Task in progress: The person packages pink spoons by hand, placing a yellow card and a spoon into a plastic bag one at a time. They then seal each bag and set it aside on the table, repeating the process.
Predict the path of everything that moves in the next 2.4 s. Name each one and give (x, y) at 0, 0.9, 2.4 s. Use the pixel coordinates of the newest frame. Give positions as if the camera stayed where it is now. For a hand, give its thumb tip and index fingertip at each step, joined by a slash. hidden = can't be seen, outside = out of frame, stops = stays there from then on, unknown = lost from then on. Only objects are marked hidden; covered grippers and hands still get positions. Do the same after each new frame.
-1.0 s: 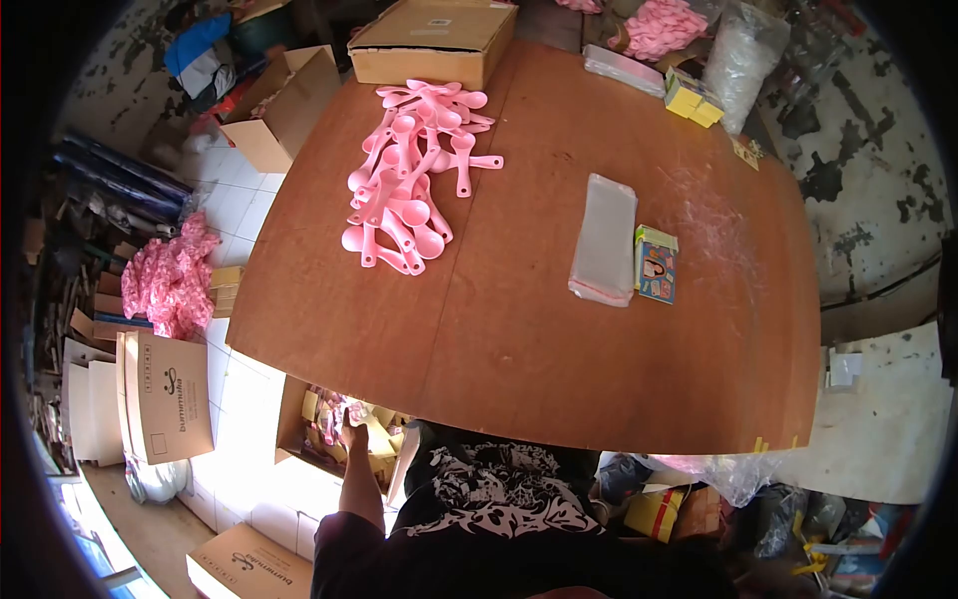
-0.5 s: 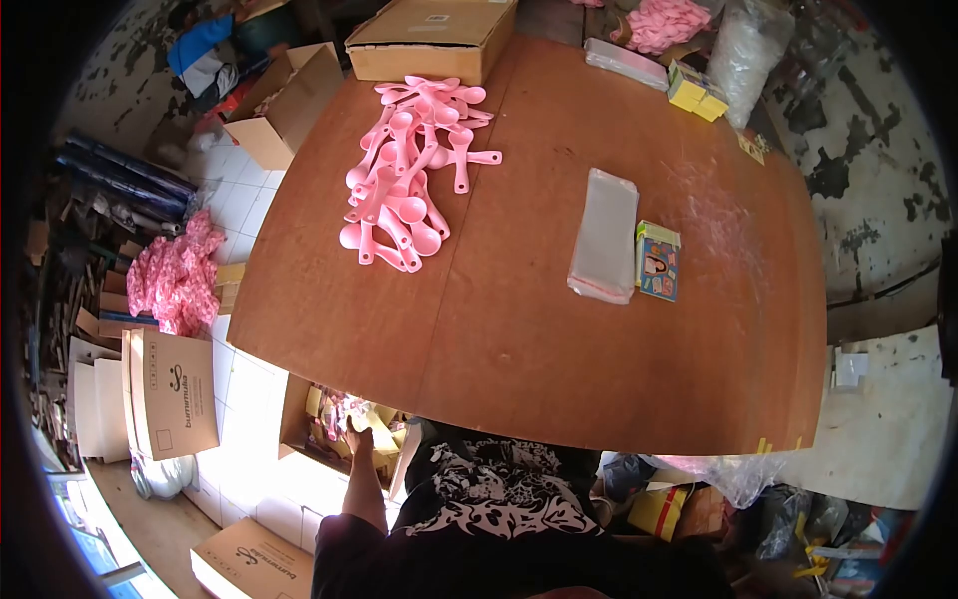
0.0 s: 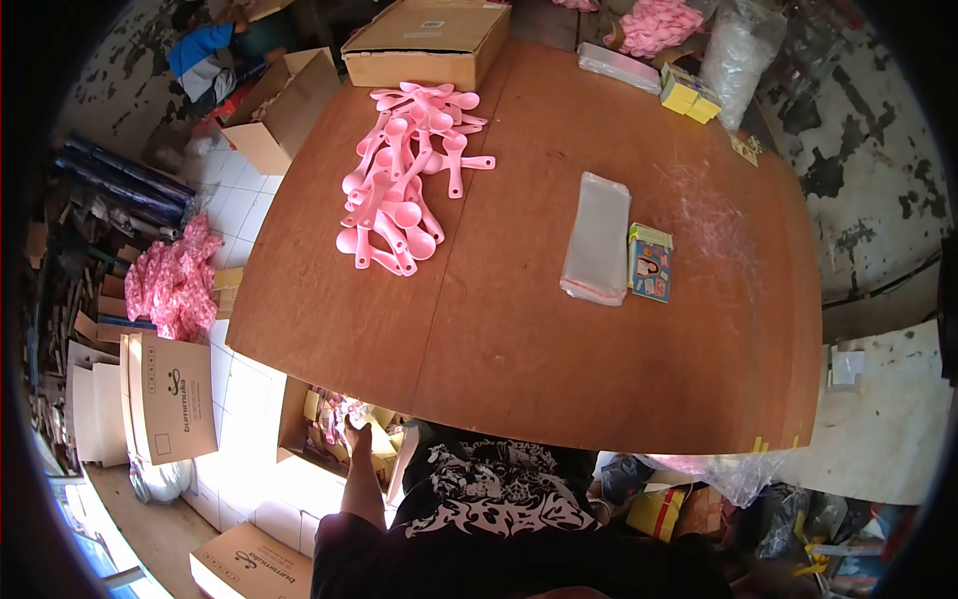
left hand: (369, 421)/(344, 407) (371, 421)/(350, 407) (504, 321)/(518, 298)
right hand: (623, 497)/(613, 479) (548, 427)/(534, 392) (613, 269)/(610, 267)

